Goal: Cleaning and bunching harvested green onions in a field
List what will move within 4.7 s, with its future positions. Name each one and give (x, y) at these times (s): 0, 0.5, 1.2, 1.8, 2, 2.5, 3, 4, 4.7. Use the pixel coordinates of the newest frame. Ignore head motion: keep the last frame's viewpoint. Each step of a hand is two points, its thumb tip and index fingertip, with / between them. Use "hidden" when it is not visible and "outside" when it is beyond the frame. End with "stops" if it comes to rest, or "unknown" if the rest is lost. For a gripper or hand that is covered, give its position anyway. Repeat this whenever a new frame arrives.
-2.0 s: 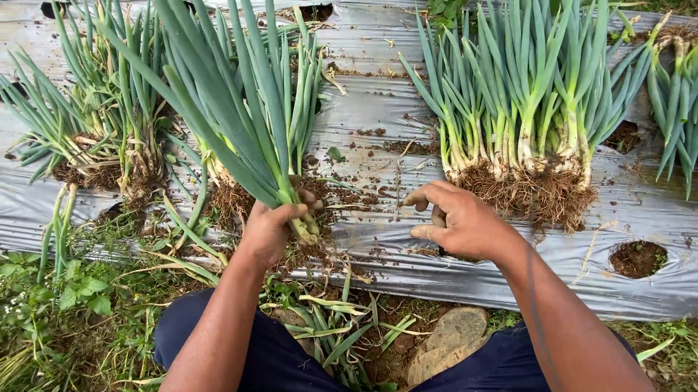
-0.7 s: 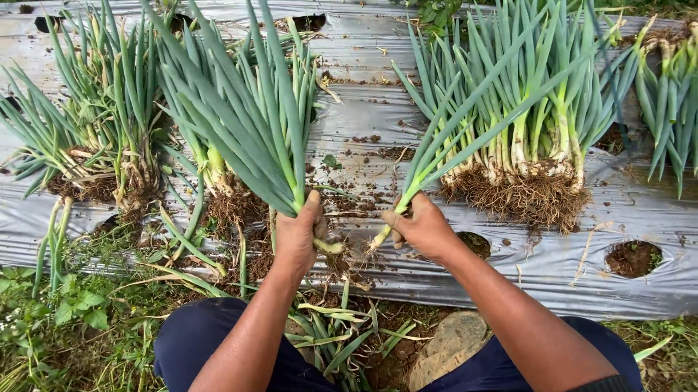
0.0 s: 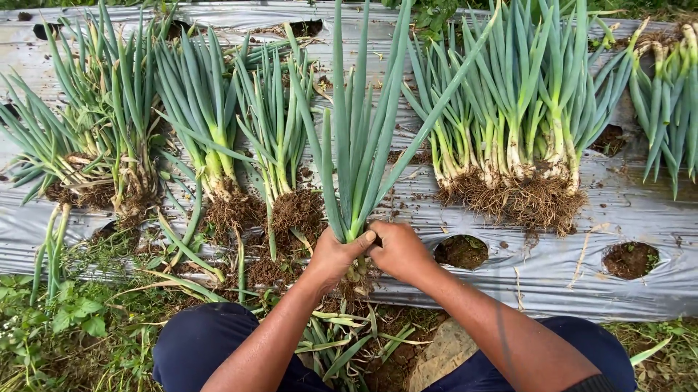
bunch of thick green onions: (354, 174) (412, 191) (411, 260) (439, 251) (452, 237) (451, 222) (445, 231) (611, 228) (439, 68)
left hand: (373, 234)/(369, 235) (360, 263)/(350, 260) (355, 267)/(351, 223) (426, 244)/(423, 222) (421, 256)/(425, 237) (406, 259)/(409, 234) (409, 257)/(411, 229) (500, 319)/(473, 226) (459, 131)/(438, 125)
right hand: (371, 245)/(366, 239) (360, 242)/(333, 232) (375, 278)/(368, 228) (443, 270)/(433, 232) (450, 260)/(447, 219) (442, 249)/(447, 206) (436, 263)/(429, 218) (486, 259)/(478, 252) (506, 95)/(483, 68)

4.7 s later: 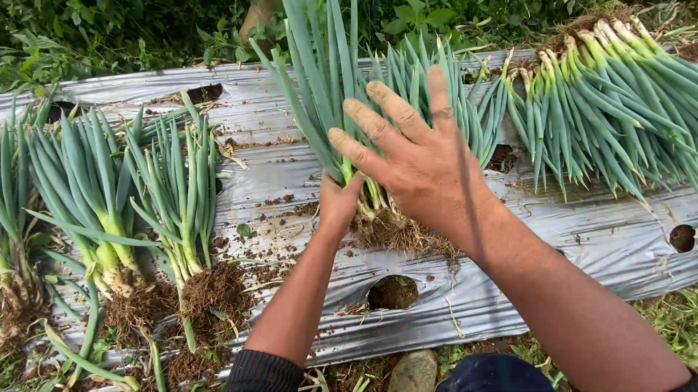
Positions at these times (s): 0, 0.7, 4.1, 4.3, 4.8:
bunch of thick green onions: (333, 120) (344, 147) (311, 173) stops
small bunch of slender green onions: (174, 212) (174, 212) (174, 212) (198, 230) (213, 234)
bunch of slender green onions with dry tips: (194, 210) (194, 210) (204, 211) (221, 216) (255, 226)
left hand: (363, 175)/(345, 171) (352, 182)/(336, 183) outside (149, 366)/(170, 341) (265, 281)/(241, 279)
right hand: (370, 156)/(336, 138) (406, 254)/(404, 217) (223, 254)/(232, 250) (237, 267)/(238, 255) (281, 297)/(280, 287)

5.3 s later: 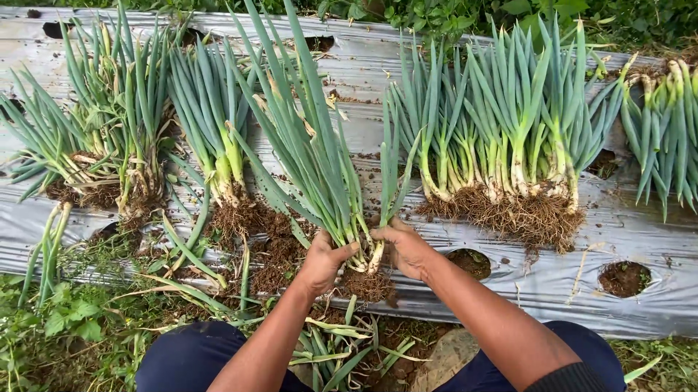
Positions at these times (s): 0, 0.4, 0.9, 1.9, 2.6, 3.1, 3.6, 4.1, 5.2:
small bunch of slender green onions: (316, 174) (317, 175) (265, 166) (345, 179) (312, 173) (247, 185) (182, 224) (257, 198) (278, 195)
bunch of slender green onions with dry tips: (354, 180) (362, 175) (414, 166) (373, 179) (406, 167) (427, 176) (439, 177) (378, 186) (358, 192)
left hand: (355, 246)/(334, 230) (350, 239)/(326, 221) (326, 219)/(317, 206) (361, 242)/(331, 225) (348, 244)/(349, 227) (322, 223)/(329, 218) (241, 227)/(258, 219) (266, 243)/(242, 233) (306, 235)/(293, 219)
right hand: (369, 233)/(389, 221) (365, 231)/(361, 225) (393, 206)/(384, 205) (346, 262)/(379, 229) (347, 244)/(368, 215) (360, 224)/(370, 238) (385, 188)/(390, 188) (341, 254)/(360, 268) (356, 255)/(366, 247)

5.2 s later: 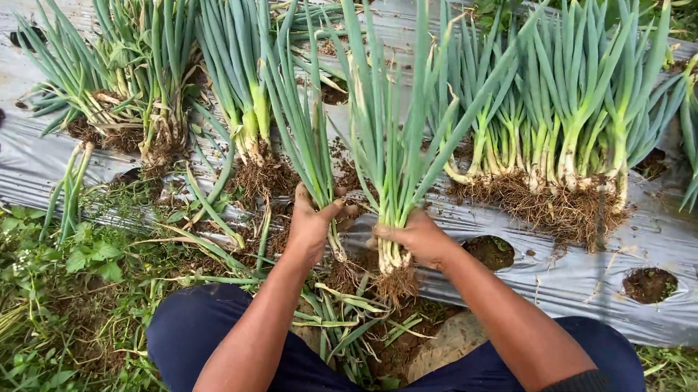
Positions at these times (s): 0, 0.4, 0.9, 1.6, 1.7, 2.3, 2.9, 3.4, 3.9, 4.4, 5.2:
small bunch of slender green onions: (309, 158) (321, 162) (332, 159) (360, 165) (350, 172) (347, 171) (329, 186) (349, 172) (319, 160) (385, 168) (403, 168)
bunch of slender green onions with dry tips: (398, 163) (393, 162) (380, 152) (418, 135) stops
left hand: (335, 203)/(321, 184) (342, 205)/(323, 182) (353, 197)/(328, 185) (356, 201)/(338, 165) (345, 191)/(326, 163) (350, 201)/(352, 192) (370, 209)/(362, 201) (366, 214)/(370, 218) (340, 193)/(346, 201) (369, 243)/(360, 193) (376, 246)/(382, 194)
right hand: (383, 229)/(392, 222) (386, 227)/(401, 216) (380, 226)/(401, 191) (360, 245)/(370, 231) (357, 253)/(367, 242) (367, 225)/(369, 226) (378, 215)/(389, 206) (380, 226)/(376, 222) (380, 239)/(377, 236) (381, 223)/(385, 211) (382, 227)/(385, 227)

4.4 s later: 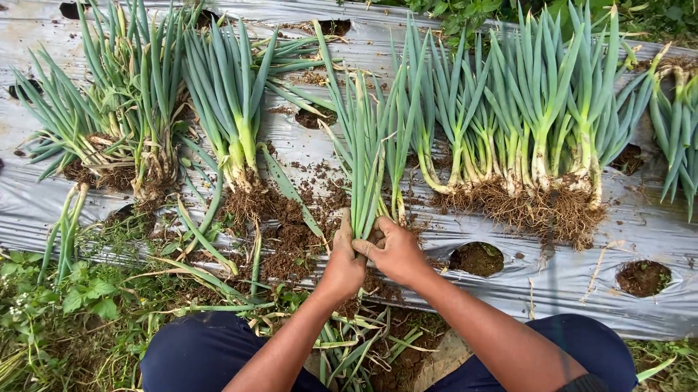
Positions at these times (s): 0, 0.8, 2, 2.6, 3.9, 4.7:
small bunch of slender green onions: (365, 185) (382, 184) (354, 229) (334, 231) (266, 188) (340, 202)
left hand: (357, 259)/(344, 211) (363, 261)/(364, 211) (312, 258)/(315, 247) (285, 254)/(290, 240) (255, 226)/(257, 231) (373, 224)/(385, 235)
right hand: (366, 239)/(369, 226) (368, 242)/(371, 242) (426, 219)/(421, 206) (448, 205)/(453, 199) (472, 224)/(470, 226) (368, 253)/(371, 228)

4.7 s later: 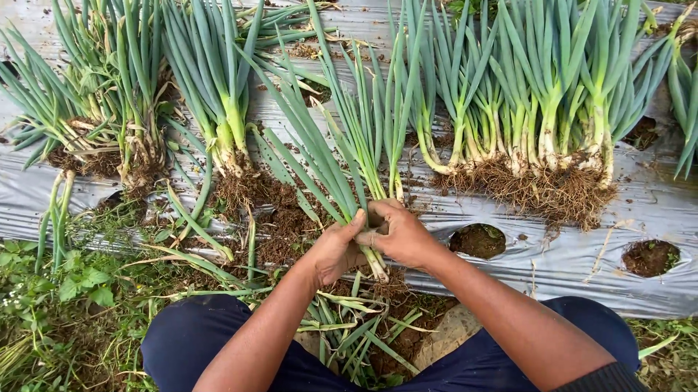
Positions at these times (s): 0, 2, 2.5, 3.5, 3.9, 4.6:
small bunch of slender green onions: (333, 185) (420, 153) (426, 155) (374, 232) (365, 217) (366, 233)
right hand: (362, 238)/(366, 212) (374, 188)/(375, 188) (383, 177)/(377, 174) (345, 243)/(337, 206) (359, 229)/(357, 188) (356, 243)/(344, 198)

